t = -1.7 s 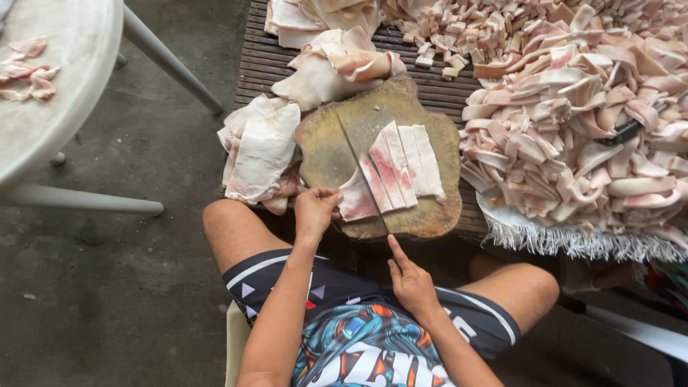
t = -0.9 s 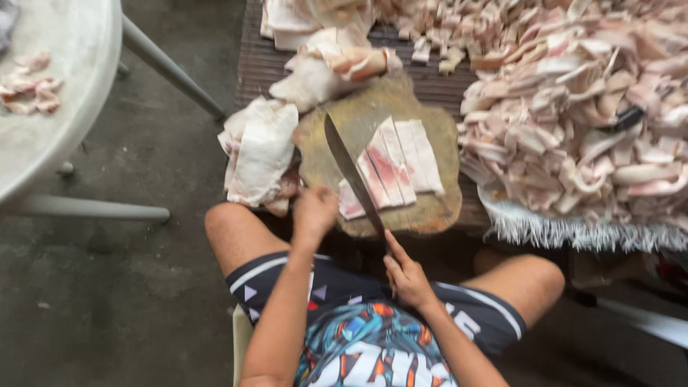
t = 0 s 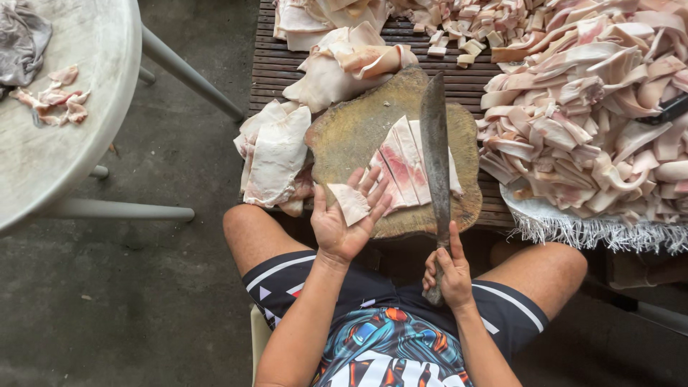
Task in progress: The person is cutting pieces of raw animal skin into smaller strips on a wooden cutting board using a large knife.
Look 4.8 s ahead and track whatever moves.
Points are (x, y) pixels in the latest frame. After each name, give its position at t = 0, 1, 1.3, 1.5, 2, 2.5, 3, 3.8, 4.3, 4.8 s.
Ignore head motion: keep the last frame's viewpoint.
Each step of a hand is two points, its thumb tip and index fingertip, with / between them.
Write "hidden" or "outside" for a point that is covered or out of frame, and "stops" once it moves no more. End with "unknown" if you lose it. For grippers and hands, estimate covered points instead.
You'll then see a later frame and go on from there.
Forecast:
large knife: (436, 167) (488, 164) (507, 166) (507, 164) (532, 161) (580, 159) (455, 163) (471, 149) (451, 158) (469, 195)
pink-stained slab of skin: (406, 167) (406, 167) (423, 162) (423, 160) (410, 184) hidden hidden hidden hidden hidden
small triangular skin piece: (349, 203) (348, 187) hidden hidden hidden hidden hidden hidden hidden hidden
long pale piece of skin: (373, 60) (373, 60) (373, 60) (373, 60) (373, 60) (373, 60) (386, 66) (390, 167) (391, 174) (456, 163)
left hand: (318, 184)/(363, 167) (376, 182)/(352, 174) (455, 163)/(396, 135) (452, 169)/(413, 127) (407, 187)/(389, 161) (483, 96)/(470, 81) (386, 82)/(387, 72) (365, 199)/(380, 185) (376, 178)/(360, 163) (445, 159)/(439, 143)
right hand: (440, 253)/(453, 223) (468, 255)/(494, 224) (479, 253)/(508, 225) (482, 250)/(509, 222) (500, 265)/(534, 235) (509, 263)/(552, 243) (449, 240)/(466, 215) (459, 222)/(480, 196) (447, 226)/(466, 196) (476, 259)/(482, 232)

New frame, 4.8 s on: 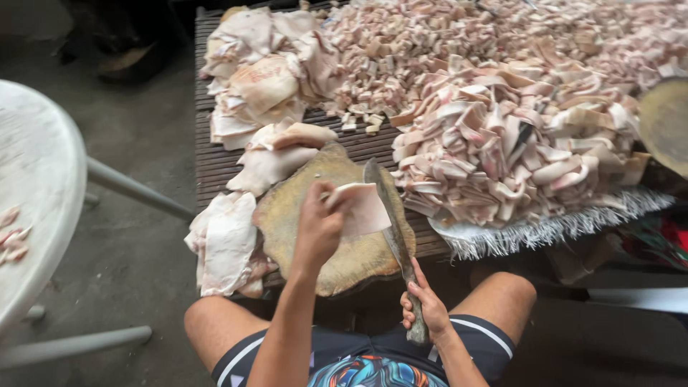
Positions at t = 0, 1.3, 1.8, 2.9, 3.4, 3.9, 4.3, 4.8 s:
large knife: (392, 231) (351, 177) (354, 204) (324, 219) (318, 226) (318, 193) (309, 218) (299, 234)
long pale piece of skin: (360, 209) (322, 247) (320, 247) (316, 238) (320, 241) (319, 247) (301, 243) (304, 244)
left hand: (346, 207)/(339, 196) (295, 257)/(285, 248) (295, 256)/(286, 246) (296, 254)/(287, 241) (293, 256)/(288, 244) (299, 258)/(295, 251) (293, 253)/(291, 256) (303, 263)/(287, 263)
right hand: (411, 287)/(413, 261) (401, 312)/(407, 284) (394, 300)/(395, 266) (361, 299)/(358, 268) (358, 302)/(353, 273) (368, 309)/(368, 274) (354, 311)/(352, 274) (349, 303)/(339, 274)

